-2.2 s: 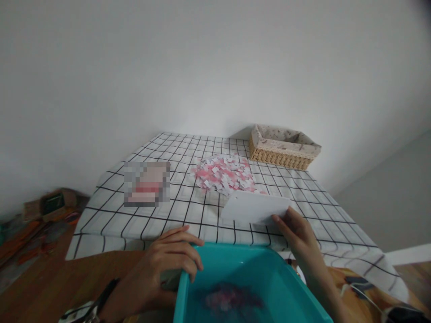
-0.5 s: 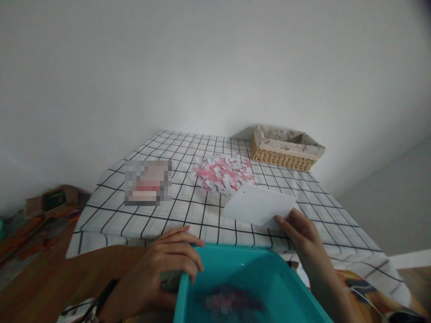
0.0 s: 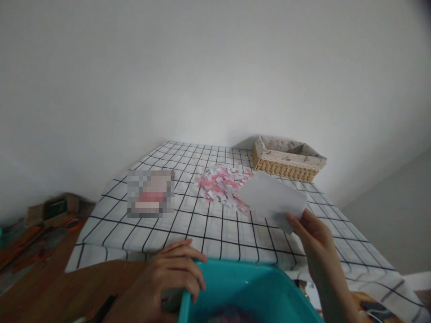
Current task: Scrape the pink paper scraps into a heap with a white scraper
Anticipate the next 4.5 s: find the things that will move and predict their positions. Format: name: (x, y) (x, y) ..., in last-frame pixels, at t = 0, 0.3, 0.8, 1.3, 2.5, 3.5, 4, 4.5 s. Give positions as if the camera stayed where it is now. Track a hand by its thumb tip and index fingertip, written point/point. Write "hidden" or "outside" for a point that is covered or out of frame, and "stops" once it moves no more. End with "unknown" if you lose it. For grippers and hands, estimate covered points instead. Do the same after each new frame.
white plastic scraper: (271, 197) (252, 197) (267, 196) (271, 199) stops
teal plastic basin: (242, 301) (243, 303) (243, 302) (243, 303) (235, 316) (249, 309) (243, 294) (232, 302)
left hand: outside/(193, 311) outside/(193, 310) outside/(194, 311) outside/(194, 308) outside (177, 300)/outside (179, 269)/(182, 283) (176, 266)/(180, 284)
right hand: (286, 214)/(280, 205) (268, 210)/(263, 204) (280, 212)/(278, 202) (288, 214)/(285, 208) (292, 214)/(286, 212) (291, 213)/(285, 211) stops

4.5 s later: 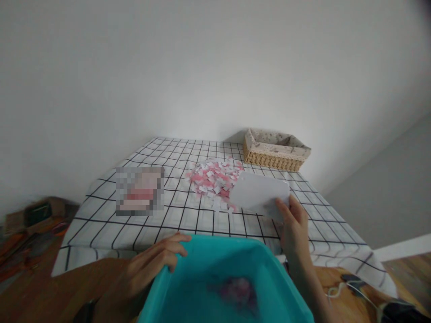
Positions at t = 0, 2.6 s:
teal plastic basin: (224, 287) (225, 296)
left hand: (168, 259)/(173, 276) (171, 282)/(179, 284)

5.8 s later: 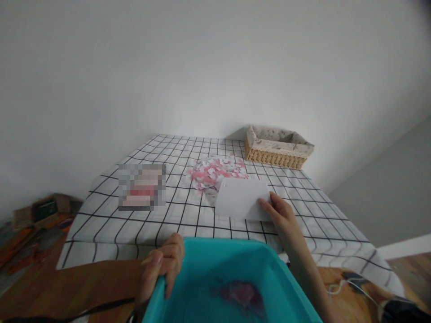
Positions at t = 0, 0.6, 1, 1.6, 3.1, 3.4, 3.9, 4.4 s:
white plastic scraper: (243, 199) (245, 197) (242, 200) (265, 185) (252, 198) (253, 196) (251, 195) (246, 201)
teal plastic basin: (229, 288) (223, 291) (224, 293) (222, 285) (223, 281) (223, 283) (229, 291) (228, 295)
left hand: (159, 253)/(165, 303) (162, 259)/(163, 304) (163, 257)/(165, 303) (157, 247)/(162, 293) (161, 243)/(163, 291) (159, 245)/(161, 295) (167, 247)/(165, 299) (166, 254)/(168, 304)
right hand: (259, 201)/(265, 209) (261, 200)/(261, 203) (259, 205)/(255, 203) (279, 193)/(278, 190) (271, 199)/(269, 197) (270, 199)/(270, 202) (269, 200)/(268, 202) (264, 203)/(257, 198)

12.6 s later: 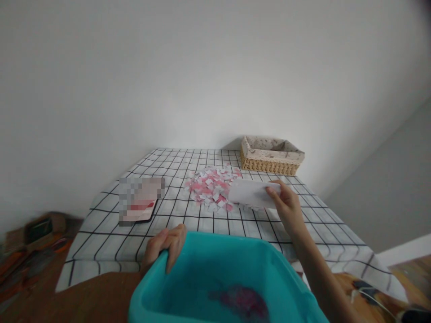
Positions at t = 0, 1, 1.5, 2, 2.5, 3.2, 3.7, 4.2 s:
white plastic scraper: (254, 194) (253, 196) (257, 196) (256, 198) (255, 200) (255, 199) (252, 204) (249, 202)
teal plastic basin: (224, 285) (229, 294) (230, 298) (231, 296) (232, 297) (232, 298) (233, 300) (235, 301)
left hand: (169, 226)/(165, 271) (170, 249)/(171, 297) (171, 252)/(173, 297) (170, 254)/(172, 300) (180, 263)/(186, 303) (176, 255)/(174, 303) (178, 259)/(179, 307) (170, 256)/(175, 306)
right hand: (267, 189)/(266, 190) (266, 191)/(266, 194) (271, 190)/(271, 194) (270, 192)/(270, 195) (267, 193)/(268, 198) (268, 193)/(269, 198) (264, 194)/(266, 199) (261, 195)/(263, 199)

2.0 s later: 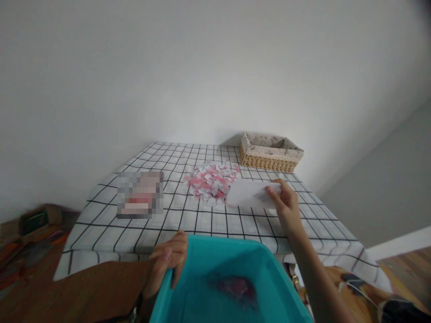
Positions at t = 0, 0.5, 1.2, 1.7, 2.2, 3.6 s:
teal plastic basin: (228, 286) (229, 287) (229, 288) (230, 289) (232, 291) (233, 300)
left hand: (168, 246)/(170, 290) (179, 255)/(184, 292) (175, 248)/(172, 292) (177, 251)/(177, 296) (169, 248)/(173, 295) (171, 254)/(172, 306)
right hand: (268, 188)/(268, 191) (266, 189)/(266, 194) (266, 189)/(267, 193) (263, 190)/(264, 195) stops

